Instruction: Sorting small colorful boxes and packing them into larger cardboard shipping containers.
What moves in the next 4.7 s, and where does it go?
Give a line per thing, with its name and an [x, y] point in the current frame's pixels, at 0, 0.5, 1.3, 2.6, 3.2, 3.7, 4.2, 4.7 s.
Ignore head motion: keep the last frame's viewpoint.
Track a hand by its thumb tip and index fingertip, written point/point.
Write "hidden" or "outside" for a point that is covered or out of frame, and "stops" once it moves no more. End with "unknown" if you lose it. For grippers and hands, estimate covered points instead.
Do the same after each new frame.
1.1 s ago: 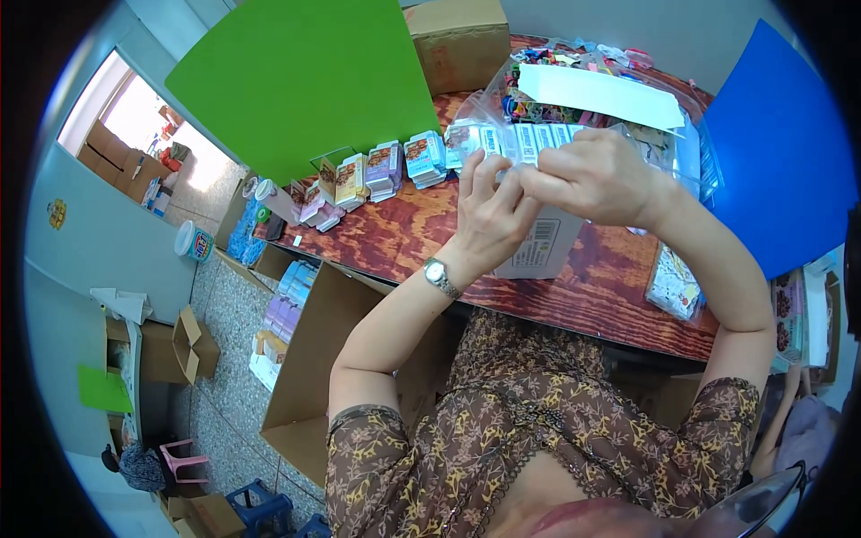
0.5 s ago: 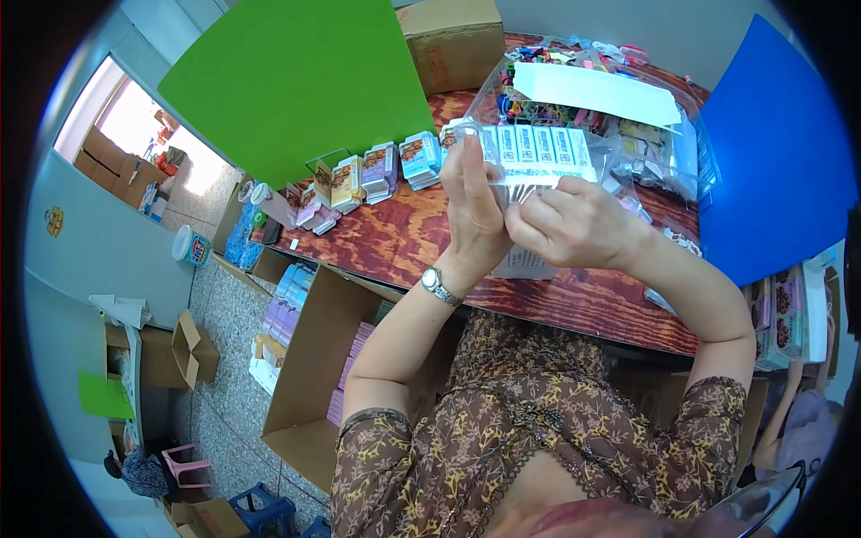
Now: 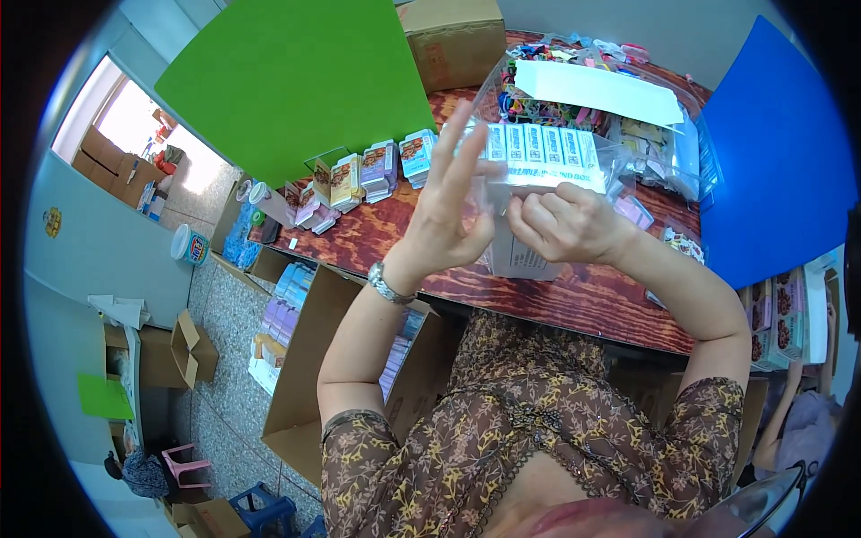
plastic-wrapped pack of colorful boxes: [535, 196] [533, 196] [536, 197] [539, 195] [540, 191] [543, 193] [521, 220] [379, 311]
left hand: [489, 200]/[474, 119] [446, 190]/[457, 175] [540, 186]/[553, 146] [539, 210]/[513, 139] [518, 203]/[472, 127] [526, 224]/[505, 157] [450, 219]/[481, 155] [345, 378]/[300, 310]
right hand: [537, 215]/[525, 205] [536, 215]/[524, 206] [522, 227]/[518, 216] [592, 194]/[594, 169] [580, 219]/[579, 124] [600, 159]/[585, 124] [575, 133]/[520, 152] [413, 245]/[384, 256]

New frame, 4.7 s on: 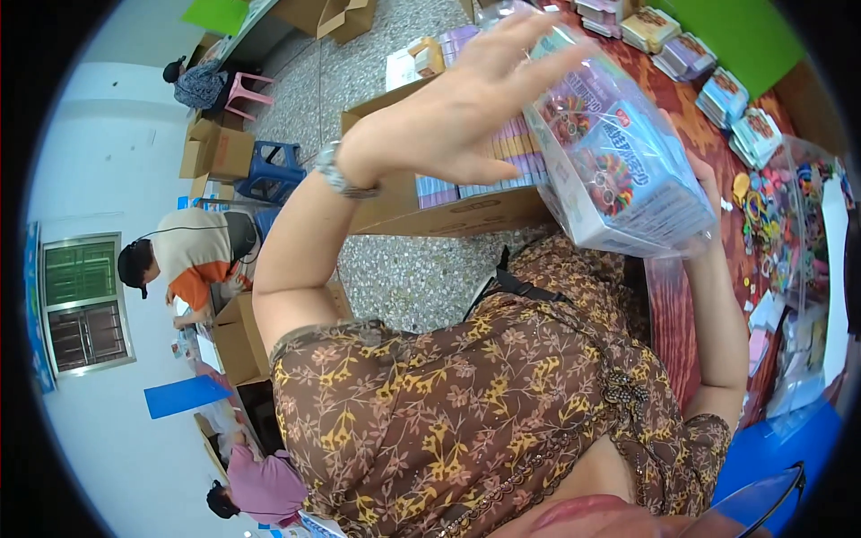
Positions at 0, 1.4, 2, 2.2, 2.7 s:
plastic-wrapped pack of colorful boxes: [616, 145] [542, 158] stops
left hand: [523, 152]/[583, 55] [522, 164]/[541, 174] [524, 172]/[541, 181] [524, 175]/[538, 182] [528, 173]/[524, 176]
right hand: [690, 146]/[650, 115] [552, 176]/[565, 144] [543, 192]/[552, 154] [544, 195]/[553, 160] [561, 190]/[563, 155]

